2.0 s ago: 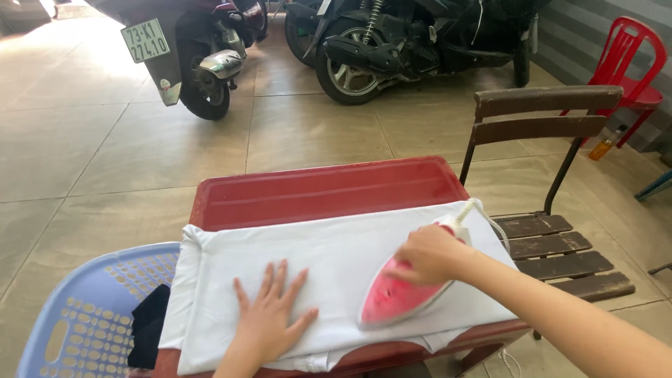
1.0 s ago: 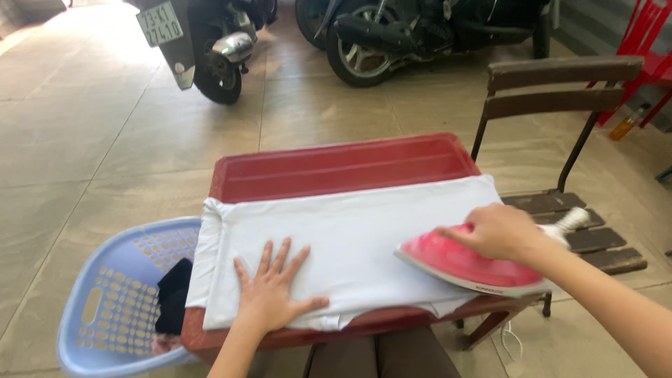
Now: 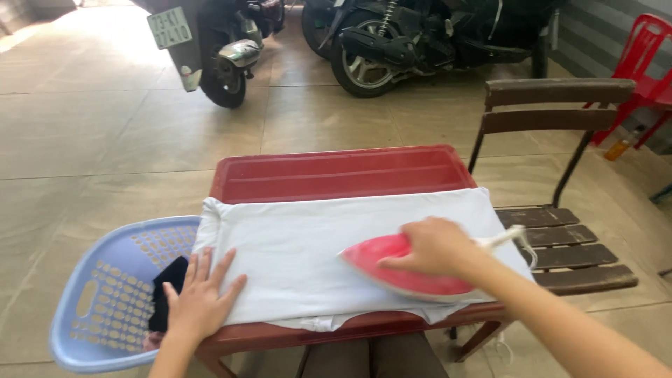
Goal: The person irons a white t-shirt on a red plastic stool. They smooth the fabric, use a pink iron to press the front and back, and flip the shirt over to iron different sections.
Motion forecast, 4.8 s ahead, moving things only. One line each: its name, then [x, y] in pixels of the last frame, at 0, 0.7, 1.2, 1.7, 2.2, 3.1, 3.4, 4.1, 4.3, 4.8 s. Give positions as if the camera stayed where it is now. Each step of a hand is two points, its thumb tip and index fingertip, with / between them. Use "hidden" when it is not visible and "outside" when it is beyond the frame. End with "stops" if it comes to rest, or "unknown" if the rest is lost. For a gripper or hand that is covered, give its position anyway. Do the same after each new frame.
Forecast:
pink and white iron: [410, 267] [355, 282] [270, 295] [267, 245] [269, 232] [308, 206] [310, 231] [361, 250] [403, 206] [418, 237]
left hand: [244, 278]/[234, 250] [203, 279]/[207, 250] [179, 307]/[181, 301] [206, 307]/[193, 314] [205, 307]/[195, 315] [237, 233]/[223, 213] [238, 233]/[224, 213] [243, 231]/[228, 212] stops
right hand: [378, 262]/[413, 255] [317, 279]/[351, 275] [234, 302]/[280, 278] [236, 242]/[274, 230] [236, 225]/[275, 216] [275, 191]/[309, 191] [287, 236]/[313, 219] [338, 256]/[369, 240] [372, 193]/[407, 194] [398, 241]/[422, 229]

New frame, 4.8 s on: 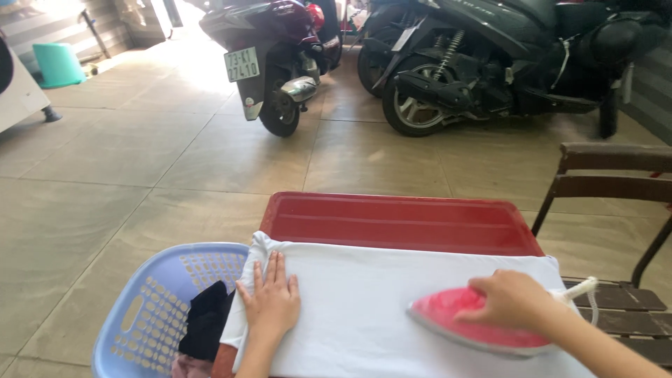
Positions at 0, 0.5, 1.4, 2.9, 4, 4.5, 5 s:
pink and white iron: [483, 320] [468, 258] [605, 252] [640, 323] stops
white printed t-shirt: [399, 313] [399, 313] [399, 313] [399, 322] [419, 318] [400, 268] [401, 258]
left hand: [293, 277]/[279, 253] [295, 276]/[280, 252] [292, 282]/[286, 256] outside/[251, 351] [257, 230]/[260, 246] [294, 184]/[291, 187] [329, 266]/[317, 239]
right hand: [456, 317]/[485, 307] [433, 248]/[465, 244] [588, 214]/[607, 243] outside [646, 237]/[632, 234] [522, 197]/[520, 193] [502, 288]/[527, 257]

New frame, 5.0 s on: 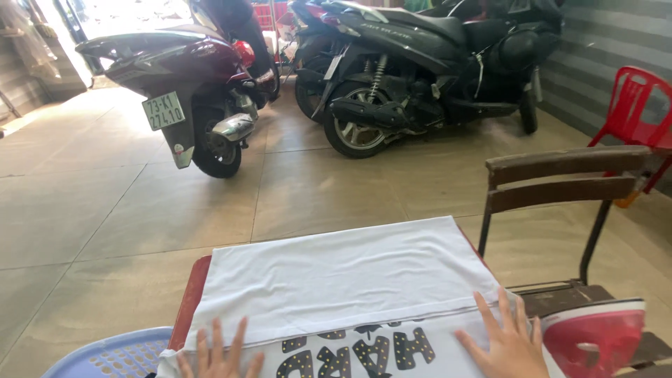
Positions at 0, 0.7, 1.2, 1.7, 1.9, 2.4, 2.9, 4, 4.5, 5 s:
pink and white iron: [593, 336] [602, 345] [585, 324] [446, 284] [434, 308] [538, 280] [461, 277] [409, 276] [408, 309] [390, 334]
white printed t-shirt: [352, 310] [354, 342] stops
left hand: [262, 350]/[242, 320] [277, 353]/[264, 327] [356, 308]/[338, 279] [354, 310]/[333, 278] [351, 309]/[331, 279] [350, 308]/[329, 279] [346, 304]/[327, 276] [212, 306]/[227, 286] [212, 303]/[226, 283] [273, 352]/[262, 310]
right hand: [458, 334]/[476, 292] [608, 364]/outside [599, 328]/[595, 337] [446, 273]/[429, 259] [413, 284]/[433, 293] [514, 254]/[551, 274] [434, 251]/[465, 258] [381, 270]/[413, 270] [386, 279]/[415, 299] [367, 319]/[400, 324]

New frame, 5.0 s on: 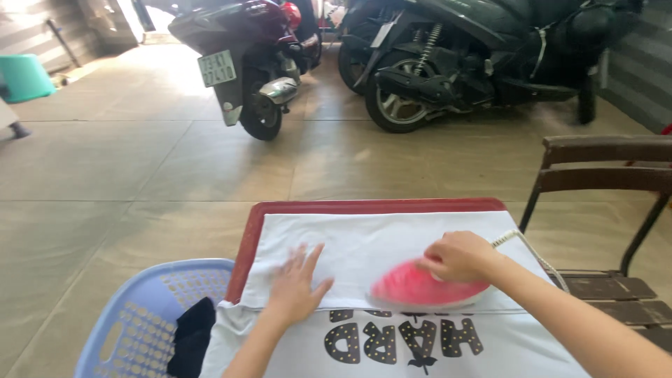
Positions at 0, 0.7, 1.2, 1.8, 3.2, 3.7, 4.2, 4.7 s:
pink and white iron: [428, 286] [384, 240] [345, 244] [308, 243] [267, 268] [304, 270] [370, 245] [339, 246]
left hand: [332, 279]/[322, 246] [291, 304]/[246, 261] [292, 304]/[245, 259] [263, 287]/[244, 255] [220, 291]/[221, 279] [247, 288]/[245, 290] [254, 288]/[251, 289] [254, 288]/[251, 286]
right hand: [418, 261]/[448, 269] [368, 222]/[404, 222] [335, 233]/[369, 235] [300, 230]/[336, 229] [282, 270]/[307, 249] [299, 270]/[336, 253] [352, 235]/[387, 235] [322, 246]/[356, 240]

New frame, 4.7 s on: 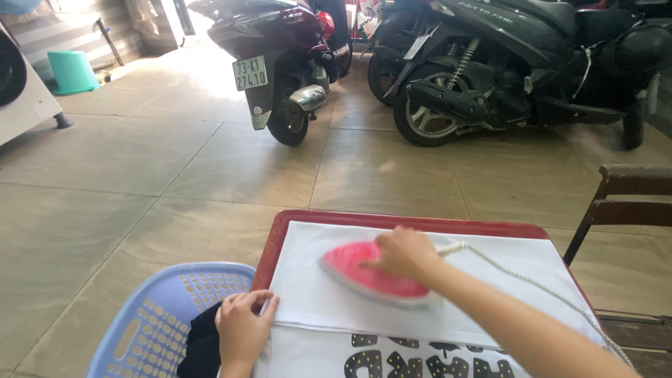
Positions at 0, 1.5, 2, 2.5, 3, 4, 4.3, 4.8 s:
pink and white iron: [378, 271] outside outside stops
white printed t-shirt: [420, 313] [420, 313] [425, 322] [434, 288] [437, 317] [431, 327] [449, 334] [470, 346]
left hand: [277, 301]/[274, 299] [315, 326]/[308, 301] [295, 301]/[297, 308] [327, 178]/[325, 168] [435, 336]/[422, 298] [453, 318]/[467, 282] [569, 363]/[560, 328] outside/[541, 307]
right hand: [353, 264]/[389, 260] outside outside [615, 208]/[612, 198] [623, 310]/[625, 295] [612, 305]/[603, 304] [603, 325]/[600, 310] outside

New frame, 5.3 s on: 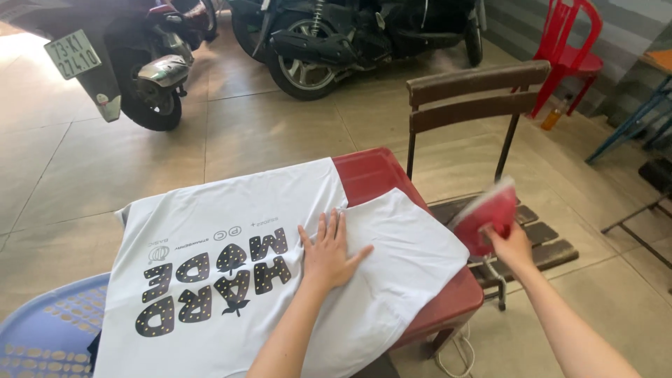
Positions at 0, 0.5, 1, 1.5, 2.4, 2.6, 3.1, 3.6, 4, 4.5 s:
pink and white iron: [486, 218] [458, 225] [405, 258] [404, 259] [428, 242] [449, 242] [404, 258] [408, 270] [425, 265] [465, 248]
left hand: [373, 248]/[344, 215] [352, 241]/[344, 217] stops
right hand: [481, 226]/[498, 223] [439, 210]/[454, 213] [387, 235]/[386, 233] [388, 235]/[383, 232] [411, 227]/[408, 222] [428, 219]/[425, 214] [389, 234]/[386, 230] [396, 248]/[393, 242] [411, 245]/[408, 239] [445, 231]/[442, 226]

